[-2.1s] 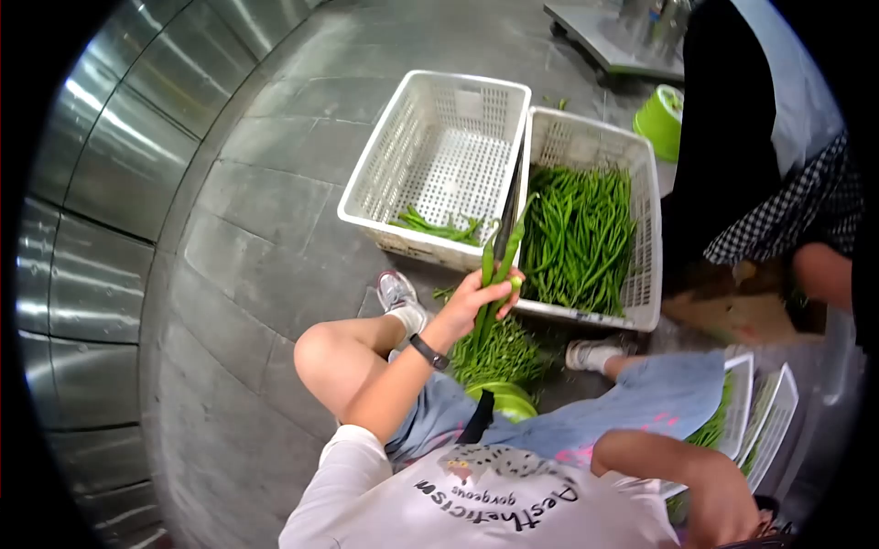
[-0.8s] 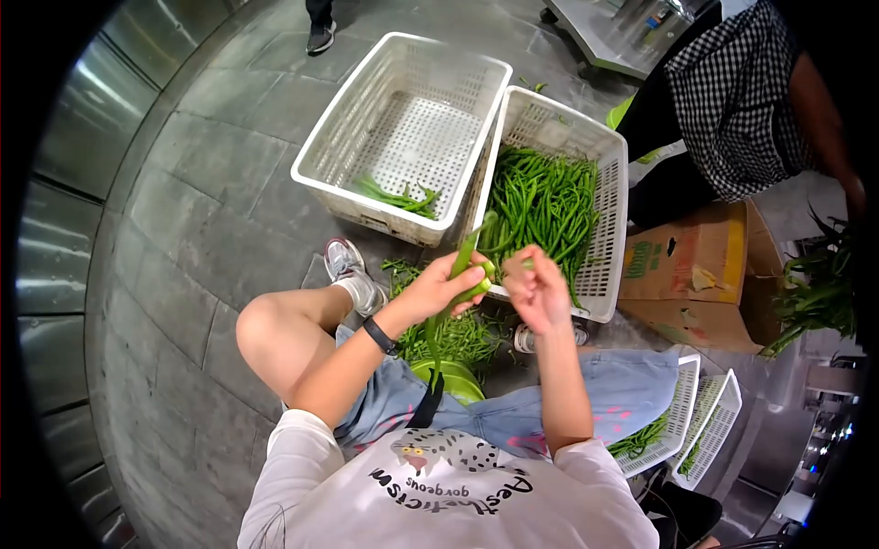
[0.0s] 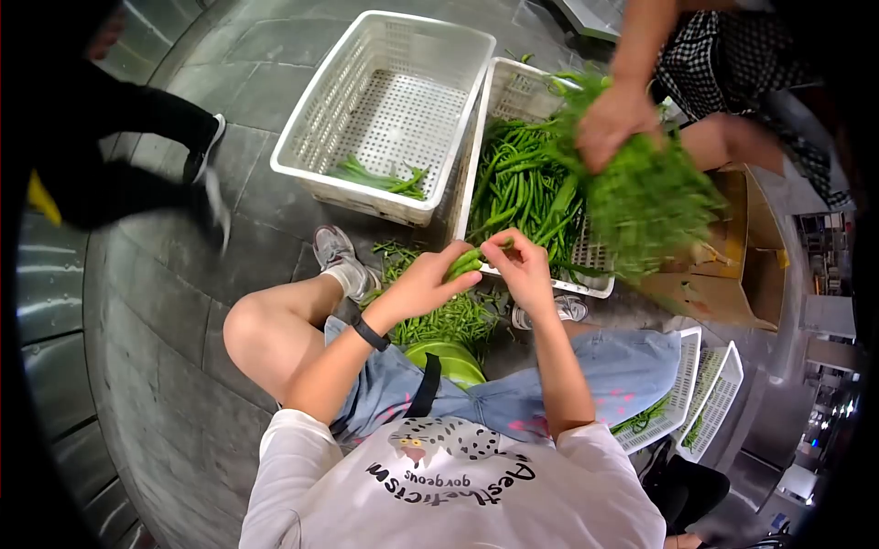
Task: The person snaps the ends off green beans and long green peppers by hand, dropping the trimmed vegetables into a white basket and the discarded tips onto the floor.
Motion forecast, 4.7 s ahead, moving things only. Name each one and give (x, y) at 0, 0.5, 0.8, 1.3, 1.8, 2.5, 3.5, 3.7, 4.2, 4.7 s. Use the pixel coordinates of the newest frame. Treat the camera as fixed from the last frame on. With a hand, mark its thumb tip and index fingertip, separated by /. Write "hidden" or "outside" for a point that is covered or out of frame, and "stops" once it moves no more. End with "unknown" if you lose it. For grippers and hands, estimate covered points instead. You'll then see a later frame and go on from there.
bunch of long green peppers: (466, 264) (482, 282) (469, 258) (428, 225) (399, 220) (354, 167) hidden hidden hidden hidden
bunch of long green peppers: hidden hidden hidden hidden hidden hidden (490, 236) (481, 237) (490, 260) (440, 202)
left hand: (477, 279)/(473, 257) (487, 295)/(496, 278) (480, 263)/(486, 259) (445, 195)/(447, 190) (398, 175)/(402, 168) (312, 151)/(322, 141) (452, 251)/(477, 224) (465, 249)/(475, 227) (483, 263)/(487, 255) (439, 205)/(450, 201)
right hand: (486, 245)/(489, 247) (508, 262)/(502, 268) (533, 299)/(533, 304) (466, 283)/(485, 285) (407, 266)/(399, 243) (373, 177)/(373, 174) (500, 219)/(488, 220) (505, 232)/(499, 224) (510, 245)/(500, 254) (547, 223)/(547, 216)

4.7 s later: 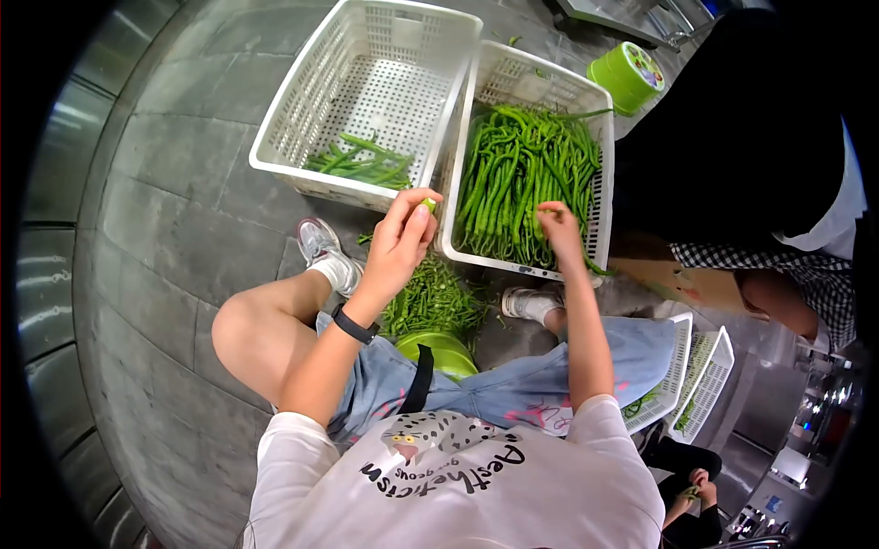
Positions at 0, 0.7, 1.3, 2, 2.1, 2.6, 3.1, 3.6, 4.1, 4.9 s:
bunch of long green peppers: (427, 206) (425, 201) (450, 252) (442, 262) (442, 262) (452, 269) (373, 255) (373, 247) (394, 239) (460, 286)
left hand: (425, 210)/(438, 204) (426, 206)/(434, 201) (463, 256)/(463, 229) (465, 276)/(462, 266) (468, 275)/(464, 266) (470, 278)/(464, 265) (380, 192)/(396, 189) (389, 198)/(390, 191) (418, 211)/(418, 206) (465, 291)/(478, 265)
right hand: (539, 215)/(539, 207) (501, 219)/(495, 202) (463, 255)/(462, 244) (490, 244)/(474, 255) (496, 242)/(481, 255) (488, 245)/(483, 252) (464, 256)/(465, 260) (510, 230)/(503, 223) (529, 220)/(531, 201) (496, 272)/(495, 265)

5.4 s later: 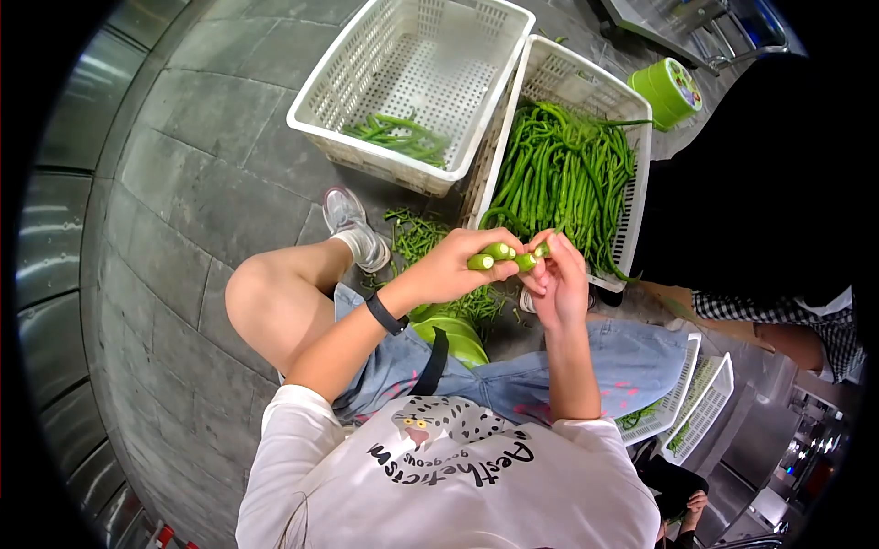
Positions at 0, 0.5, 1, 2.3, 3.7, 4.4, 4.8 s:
bunch of long green peppers: (500, 257) (408, 204) (408, 206) (425, 221) (409, 195) (430, 220) (478, 218)
left hand: (516, 271)/(520, 256) (401, 146)/(404, 136) (405, 143)/(414, 139) (429, 160)/(441, 164) (394, 143)/(411, 150) (462, 188)/(456, 186) (494, 236)/(492, 218)
right hand: (554, 236)/(537, 241) (487, 307)/(489, 296) (524, 217)/(522, 206) (488, 239)/(469, 257) (538, 214)/(528, 217) (507, 240)/(499, 229) (501, 224)/(503, 212)

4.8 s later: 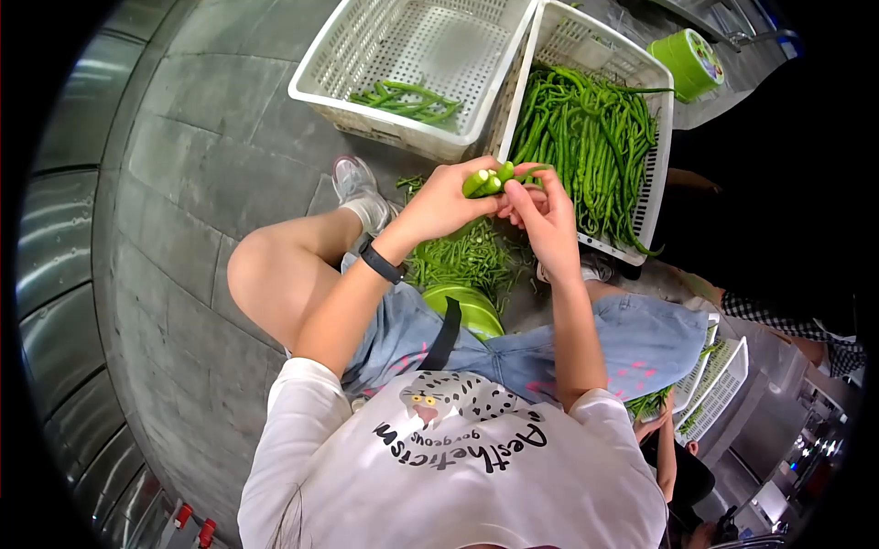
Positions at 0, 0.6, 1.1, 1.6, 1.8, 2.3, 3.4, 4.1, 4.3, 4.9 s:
bunch of long green peppers: (486, 181) (477, 186) (424, 163) (428, 161) (433, 162) (499, 193) (517, 214) (503, 207) (496, 196) (505, 225)
left hand: (504, 201)/(502, 182) (492, 206)/(483, 192) (443, 128)/(444, 115) (459, 141)/(460, 123) (465, 142)/(465, 127) (517, 203)/(510, 177) (521, 240)/(527, 208) (514, 229)/(519, 200) (507, 219)/(511, 190) (508, 250)/(521, 218)
right hand: (511, 187)/(514, 175) (519, 173)/(507, 181) (477, 242)/(495, 235) (575, 176)/(563, 168) (584, 152)/(581, 134) (527, 178)/(519, 171) (557, 191)/(540, 203) (605, 184)/(589, 183) (599, 207)/(594, 212) (565, 218)/(553, 224)

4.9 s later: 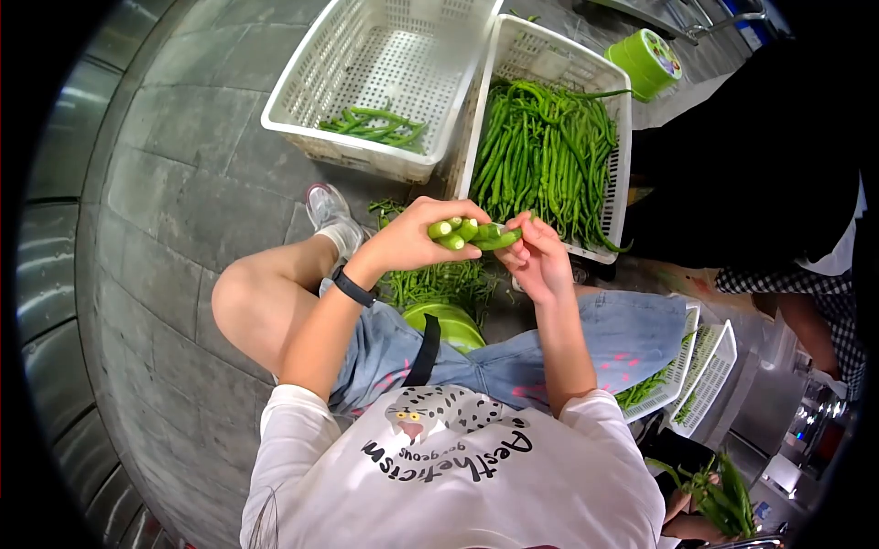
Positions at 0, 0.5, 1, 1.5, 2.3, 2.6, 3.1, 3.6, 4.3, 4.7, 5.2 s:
bunch of long green peppers: (471, 235) (465, 228) (472, 246) (409, 196) (436, 168) (477, 239) (465, 251) (473, 259) (474, 255) (468, 230) (470, 162)
left hand: (476, 257)/(485, 226) (472, 249)/(477, 222) (476, 266)/(483, 239) (435, 179)/(430, 158) (459, 183)/(446, 158) (463, 237)/(487, 214) (458, 257)/(474, 230) (461, 277)/(476, 243) (464, 266)/(478, 239) (451, 243)/(477, 214) (458, 187)/(489, 153)
right hand: (528, 222)/(517, 229) (528, 222)/(528, 216) (491, 238)/(495, 239) (482, 254)/(482, 231) (564, 176)/(570, 187) (535, 225)/(539, 223) (498, 253)/(502, 236) (505, 246)/(501, 238) (502, 252)/(504, 240) (503, 227)/(508, 218) (527, 215)/(521, 199)

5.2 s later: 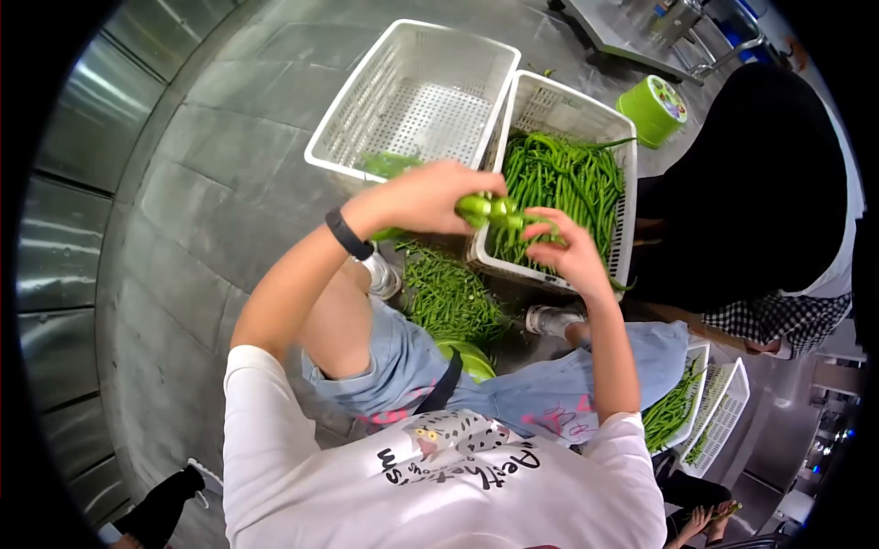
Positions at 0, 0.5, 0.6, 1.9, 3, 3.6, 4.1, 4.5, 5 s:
bunch of long green peppers: (483, 210) (492, 197) (495, 197) (482, 257) (481, 279) (486, 289) (486, 287) (493, 262) (494, 268)
left hand: (473, 229)/(498, 203) (488, 217)/(511, 186) (490, 214)/(515, 184) (481, 281)/(502, 256) (485, 302)/(505, 275) (480, 316)/(500, 290) (486, 315)/(503, 288) (502, 289)/(501, 256) (507, 294)/(507, 263)
right hand: (531, 255)/(526, 241) (395, 384)/(386, 366) (389, 362)/(382, 342) (516, 251)/(503, 231) (522, 290)/(518, 270) (522, 304)/(521, 290) (520, 303)/(528, 293) (523, 271)/(525, 265) (535, 263)/(529, 266)

